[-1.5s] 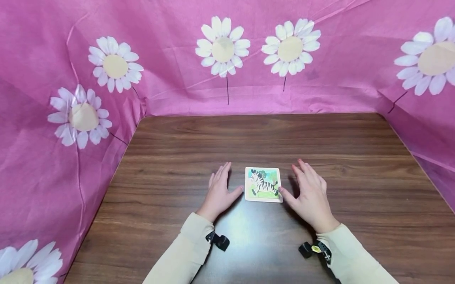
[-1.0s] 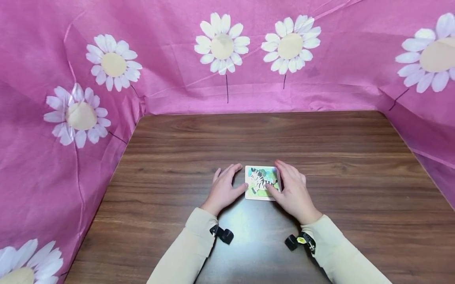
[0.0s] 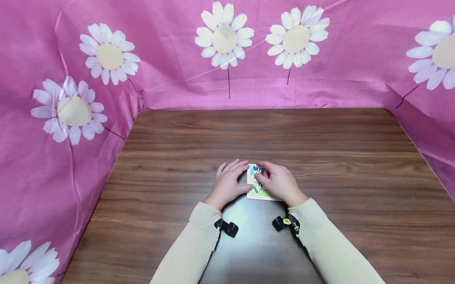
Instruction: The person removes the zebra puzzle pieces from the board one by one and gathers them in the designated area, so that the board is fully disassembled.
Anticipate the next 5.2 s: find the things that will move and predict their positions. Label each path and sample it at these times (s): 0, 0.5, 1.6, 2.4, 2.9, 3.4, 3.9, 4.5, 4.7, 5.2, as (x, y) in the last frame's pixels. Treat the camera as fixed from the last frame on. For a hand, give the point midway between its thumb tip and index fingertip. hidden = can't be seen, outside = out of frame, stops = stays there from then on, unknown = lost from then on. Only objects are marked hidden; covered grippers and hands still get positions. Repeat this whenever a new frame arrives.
blue corner puzzle piece with zebra ear: (255, 170) (256, 170) (262, 171) (268, 166) (280, 160) (295, 157) (305, 156) stops
right hand: (261, 171) (261, 170) (267, 173) (277, 163) (289, 157) (306, 153) (316, 152) stops

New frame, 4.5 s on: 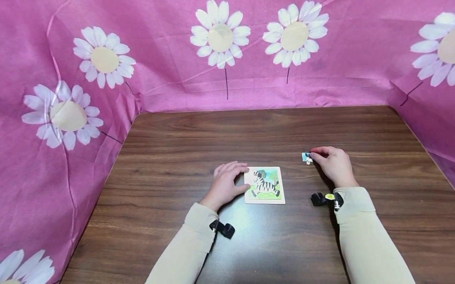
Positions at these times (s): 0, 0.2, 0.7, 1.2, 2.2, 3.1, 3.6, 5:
right hand: (319, 152) (318, 152) (317, 151) (317, 148) (286, 158) (267, 168) (266, 174) (269, 175)

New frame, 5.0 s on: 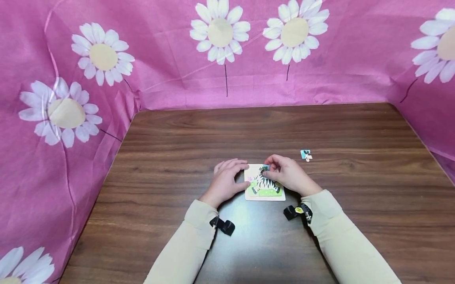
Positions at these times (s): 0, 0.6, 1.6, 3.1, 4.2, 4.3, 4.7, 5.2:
edge puzzle piece with zebra mane: (264, 170) (261, 167) (266, 167) (278, 165) (295, 158) (299, 157) (311, 154) (318, 154)
right hand: (270, 172) (271, 165) (277, 166) (291, 166) (309, 159) (312, 158) (325, 154) (333, 153)

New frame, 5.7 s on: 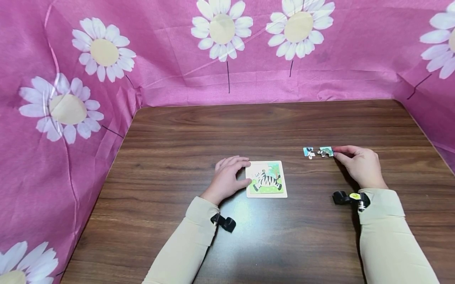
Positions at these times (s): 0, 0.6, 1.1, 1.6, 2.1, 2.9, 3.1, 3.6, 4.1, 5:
right hand: (342, 152) (343, 151) (344, 149) (334, 147) (302, 157) (280, 170) (280, 170) (280, 171) (283, 171) (285, 172)

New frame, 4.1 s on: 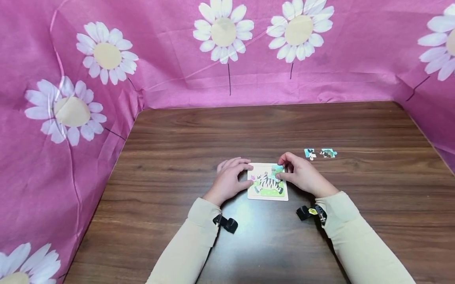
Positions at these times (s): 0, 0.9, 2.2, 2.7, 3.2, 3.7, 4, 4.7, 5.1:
green corner puzzle piece with tree: (277, 169) (279, 170) (276, 159) (275, 159) (268, 168) (270, 160) (279, 156) (311, 149) (330, 148)
right hand: (284, 172) (286, 173) (283, 159) (283, 160) (282, 165) (280, 163) (290, 157) (324, 149) (343, 148)

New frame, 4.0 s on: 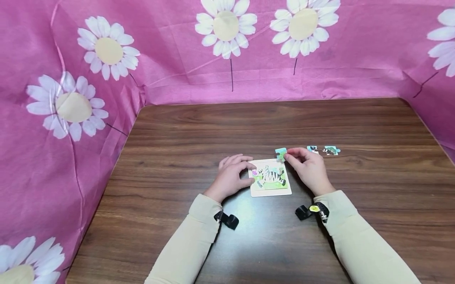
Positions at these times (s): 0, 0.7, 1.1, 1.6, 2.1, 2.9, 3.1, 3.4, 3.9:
green corner puzzle piece with tree: (281, 154) (314, 147) (333, 146) (349, 147) (351, 151) (349, 151) (349, 151) (349, 151) hidden
right hand: (292, 154) (327, 147) (347, 146) (365, 147) (368, 149) (364, 152) (364, 152) (367, 150) (354, 147)

